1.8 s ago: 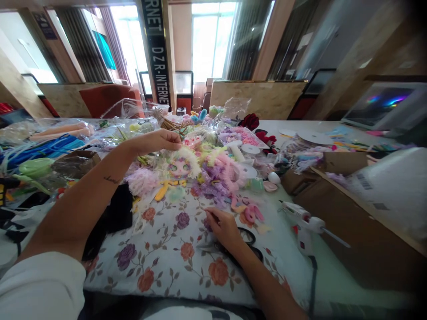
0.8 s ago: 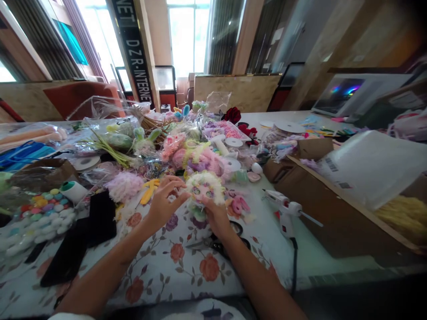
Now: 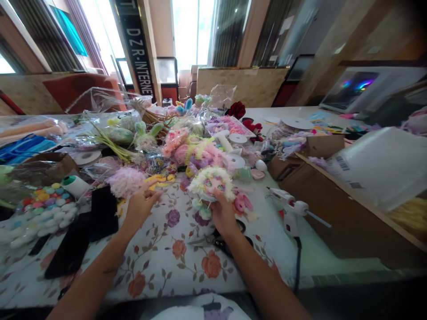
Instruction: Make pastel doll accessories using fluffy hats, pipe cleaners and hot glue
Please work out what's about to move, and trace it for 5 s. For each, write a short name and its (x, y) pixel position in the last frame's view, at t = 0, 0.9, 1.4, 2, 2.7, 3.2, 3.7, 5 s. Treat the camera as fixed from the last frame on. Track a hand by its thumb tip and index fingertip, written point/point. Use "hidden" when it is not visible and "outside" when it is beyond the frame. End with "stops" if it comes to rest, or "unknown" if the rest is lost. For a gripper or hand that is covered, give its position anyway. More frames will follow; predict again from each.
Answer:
doll with fluffy pastel green hat: (209, 188) (204, 192) (200, 193) (194, 197) (184, 201) (185, 201) (183, 201) (180, 203)
left hand: (164, 192)/(163, 192) (183, 201)/(184, 204) (186, 198)/(180, 198) (176, 197)/(175, 183) (182, 212)/(176, 184) (184, 213)/(177, 183) (180, 207)/(184, 187) (170, 205)/(175, 180)
right hand: (216, 189)/(214, 179) (204, 197)/(208, 182) (198, 202)/(203, 184) (196, 203)/(198, 183) (187, 211)/(197, 186) (187, 209)/(195, 188) (191, 210)/(194, 188) (192, 211)/(192, 194)

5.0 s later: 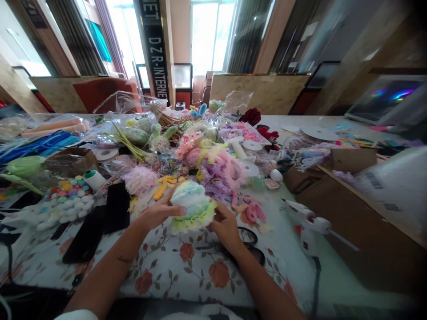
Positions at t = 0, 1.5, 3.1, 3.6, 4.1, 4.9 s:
doll with fluffy pastel green hat: (191, 206) (196, 201) (188, 188) stops
left hand: (183, 207)/(187, 183) (190, 189)/(196, 191) (191, 197)/(180, 183) (192, 202)/(177, 184) (194, 206)/(182, 184) (194, 207)/(182, 180)
right hand: (203, 215)/(204, 198) (207, 203)/(200, 198) (196, 206)/(196, 207) (197, 206)/(199, 215) (198, 204)/(202, 214) (197, 199)/(199, 209)

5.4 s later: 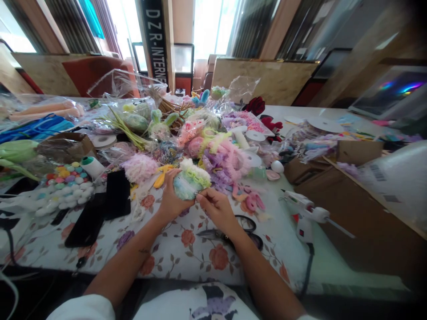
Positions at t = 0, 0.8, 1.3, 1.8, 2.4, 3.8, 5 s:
doll with fluffy pastel green hat: (190, 180) (190, 181) (193, 182) (186, 175) (193, 188) (198, 192) (196, 194)
left hand: (194, 196)/(182, 171) (194, 192)/(193, 179) (195, 195)/(191, 179) (188, 187)/(180, 172) (188, 187)/(193, 181) (196, 206)/(195, 182) (184, 214)/(186, 180)
right hand: (198, 195)/(201, 204) (196, 193)/(201, 204) (193, 191)/(197, 202) (194, 186)/(188, 186) (195, 195)/(202, 176) (200, 197)/(208, 174) (194, 206)/(210, 174)

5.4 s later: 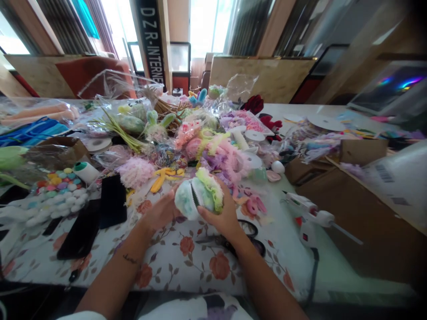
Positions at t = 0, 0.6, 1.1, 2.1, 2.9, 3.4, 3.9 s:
doll with fluffy pastel green hat: (198, 195) (178, 182) (182, 185) (178, 186) (176, 189) (178, 191) (181, 194)
left hand: (175, 193)/(190, 185) (186, 197)/(168, 174) (190, 202)/(169, 178) unknown
right hand: (197, 206)/(209, 177) (192, 198)/(193, 192) (184, 199)/(183, 198) (178, 203)/(176, 207) (193, 195)/(190, 199) (198, 185)/(198, 191) (200, 179)/(200, 184)

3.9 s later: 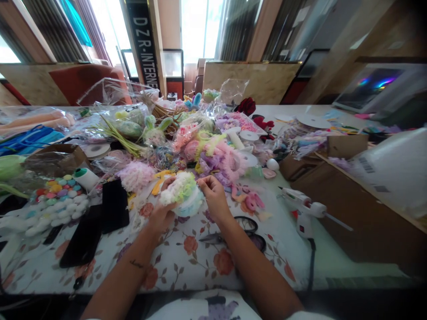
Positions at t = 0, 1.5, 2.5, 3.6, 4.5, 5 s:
doll with fluffy pastel green hat: (183, 194) (175, 195) (179, 195) (186, 195) (210, 187) (194, 195)
right hand: (200, 179)/(201, 184) (197, 182)/(198, 188) (197, 203)/(194, 203) (188, 208)/(194, 180) (218, 187)/(211, 178) (194, 217)/(211, 185)

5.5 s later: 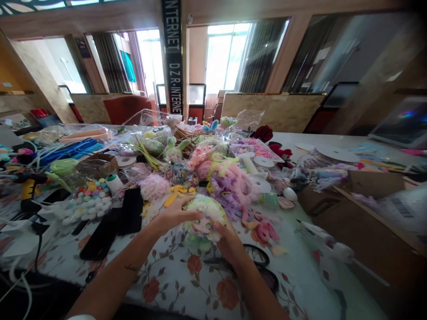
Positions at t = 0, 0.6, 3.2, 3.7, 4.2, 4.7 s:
doll with fluffy pastel green hat: (204, 220) (210, 210) (206, 141) stops
bundle of tan pipe cleaners: (184, 134) (184, 134) hidden (177, 103) (203, 129) (228, 192)
left hand: (197, 213)/(197, 191) (206, 211)/(201, 187) unknown
right hand: (214, 219)/(210, 200) (220, 211)/(213, 199) unknown

